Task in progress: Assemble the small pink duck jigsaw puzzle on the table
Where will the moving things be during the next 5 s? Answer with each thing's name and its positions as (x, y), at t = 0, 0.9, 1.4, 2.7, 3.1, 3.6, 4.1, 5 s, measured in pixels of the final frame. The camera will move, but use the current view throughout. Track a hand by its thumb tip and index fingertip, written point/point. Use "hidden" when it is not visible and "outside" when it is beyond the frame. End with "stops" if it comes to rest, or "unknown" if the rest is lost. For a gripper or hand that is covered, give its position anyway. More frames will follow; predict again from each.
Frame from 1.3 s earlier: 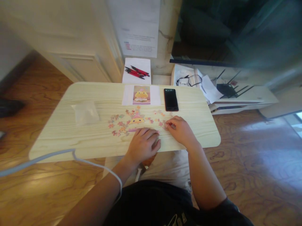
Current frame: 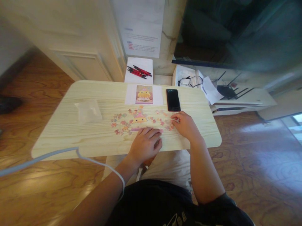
small pink puzzle piece: (171, 120) (183, 121) hidden hidden hidden hidden hidden hidden
left hand: (160, 140)/(163, 136) (162, 142)/(165, 135) (164, 143)/(167, 133) (123, 141)/(123, 130) (118, 142)/(119, 134) (120, 141)/(120, 131) (113, 137)/(114, 132) (101, 135)/(102, 131)
right hand: (173, 121)/(171, 119) (186, 123)/(182, 122) (177, 126)/(176, 121) (131, 137)/(126, 130) (125, 136)/(119, 131) (128, 133)/(123, 128) (134, 113)/(132, 113) (124, 116)/(124, 115)

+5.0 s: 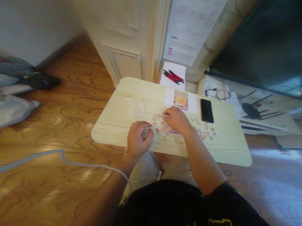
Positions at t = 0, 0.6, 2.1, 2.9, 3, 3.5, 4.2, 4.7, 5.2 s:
small pink and yellow puzzle piece: hidden (158, 118) (183, 125) (186, 125) (186, 125) (188, 124) (185, 124) (183, 122) (182, 122)
left hand: (150, 130)/(151, 127) (152, 130)/(153, 127) (180, 137)/(181, 128) (180, 136)/(181, 127) (179, 136)/(181, 126) (180, 138)/(182, 132) (181, 141)/(185, 132) stops
right hand: (165, 116)/(164, 115) (161, 121)/(160, 121) (185, 125)/(185, 125) (191, 125)/(188, 124) (192, 126)/(188, 124) (192, 126)/(188, 123) (188, 124)/(186, 123) (186, 122)/(183, 122) (186, 123)/(182, 123)

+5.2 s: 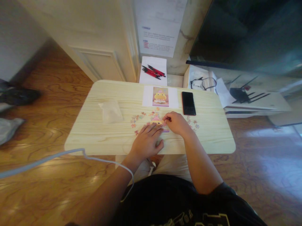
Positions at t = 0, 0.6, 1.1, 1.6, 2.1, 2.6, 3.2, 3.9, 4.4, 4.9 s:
small pink and yellow puzzle piece: (163, 121) (163, 120) (163, 121) (166, 122) (165, 125) (163, 126) (166, 127) (163, 127) (164, 126) hidden
left hand: (162, 140)/(165, 131) (161, 141)/(164, 131) (162, 141)/(165, 131) (158, 136)/(160, 129) (161, 141)/(165, 136) (160, 138)/(161, 126) (159, 137)/(162, 126) (160, 137)/(161, 125) (160, 136)/(160, 124) (155, 137)/(158, 132)
right hand: (167, 120)/(163, 121) (165, 122)/(164, 121) (165, 122)/(165, 122) (169, 122)/(166, 121) (167, 126)/(166, 126) (165, 127)/(165, 127) (167, 128)/(168, 128) (165, 128)/(163, 128) stops

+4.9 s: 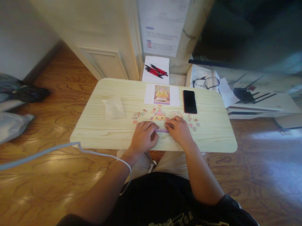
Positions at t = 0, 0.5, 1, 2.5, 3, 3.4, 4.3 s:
small yellow puzzle piece: hidden hidden (178, 121) (173, 122) (166, 122) (165, 120) (165, 120)
left hand: (155, 133)/(159, 128) (159, 140)/(167, 135) (161, 139)/(168, 131) (164, 140)/(168, 128) (163, 136)/(163, 122) stops
right hand: (167, 125)/(165, 124) (185, 123)/(181, 121) (179, 124)/(177, 122) (175, 123)/(174, 123) (168, 124)/(167, 124) (168, 122)/(167, 122) (166, 123)/(165, 119)

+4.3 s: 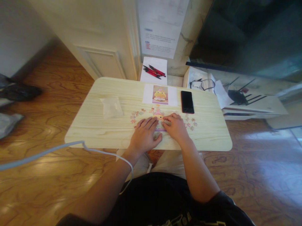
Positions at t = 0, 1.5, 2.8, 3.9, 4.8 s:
left hand: (160, 135)/(161, 122) (160, 135)/(162, 123) (161, 137)/(161, 129) (161, 139)/(166, 130) (160, 140)/(166, 132)
right hand: (164, 122)/(163, 119) (180, 119)/(177, 117) (155, 117)/(148, 114) (185, 127)/(180, 123) (190, 124)/(184, 119)

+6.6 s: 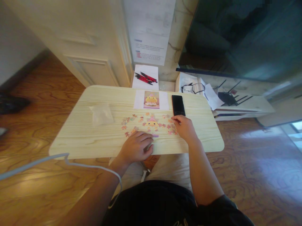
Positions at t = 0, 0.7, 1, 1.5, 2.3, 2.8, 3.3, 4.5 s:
left hand: (151, 146)/(154, 144) (151, 146)/(154, 143) (151, 145)/(153, 142) (145, 139)/(148, 132) (137, 140)/(140, 141) (134, 137)/(137, 138) (146, 147)/(156, 145) (138, 134)/(139, 124)
right hand: (176, 121)/(171, 119) (176, 124)/(173, 122) (170, 128)/(166, 126) (174, 127)/(170, 127) (158, 143)/(153, 140) (160, 142)/(155, 142) (171, 134)/(164, 130) (166, 135)/(164, 129)

